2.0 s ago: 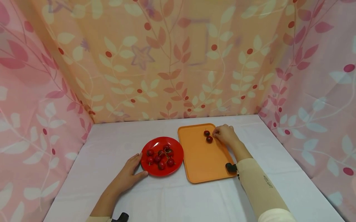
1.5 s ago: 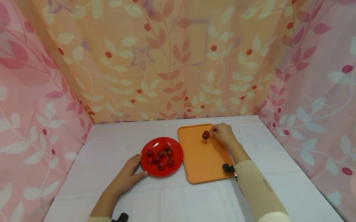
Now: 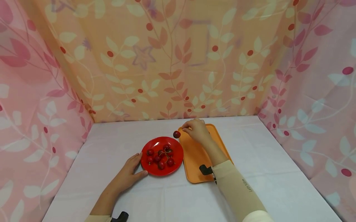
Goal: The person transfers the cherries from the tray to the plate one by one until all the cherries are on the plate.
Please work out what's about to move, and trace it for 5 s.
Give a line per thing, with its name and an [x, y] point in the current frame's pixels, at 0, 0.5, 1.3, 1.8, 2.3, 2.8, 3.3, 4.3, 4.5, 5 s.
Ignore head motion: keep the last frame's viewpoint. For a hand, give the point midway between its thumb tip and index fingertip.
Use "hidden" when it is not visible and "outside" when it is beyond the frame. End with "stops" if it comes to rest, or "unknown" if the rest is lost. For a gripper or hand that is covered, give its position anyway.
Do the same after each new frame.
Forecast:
dark red cherry: [176, 134] [167, 140] [158, 145] [155, 149] stops
right hand: [182, 129] [172, 134] [163, 137] [160, 141] [160, 142] [160, 144] [161, 142] [172, 132] [176, 129] [186, 129]

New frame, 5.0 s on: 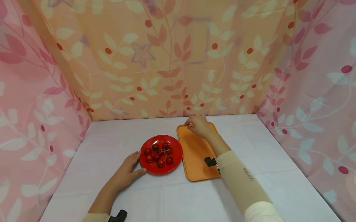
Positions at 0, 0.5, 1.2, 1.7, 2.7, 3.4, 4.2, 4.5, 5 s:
red cherry: [203, 131] [203, 131] [203, 131] [203, 131] [203, 131] [203, 131] [203, 131] [203, 131] [192, 129]
right hand: [185, 127] [197, 125] [203, 125] [204, 127] [206, 131] [205, 135] [200, 138] [203, 137] [206, 136]

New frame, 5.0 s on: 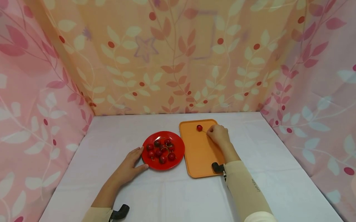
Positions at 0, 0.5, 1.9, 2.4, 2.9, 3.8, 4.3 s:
red cherry: [199, 128] [198, 125] [186, 134] [179, 140] [173, 145] [170, 150] [169, 150]
right hand: [208, 133] [207, 129] [192, 134] [183, 139] [177, 144] [175, 149] [176, 150]

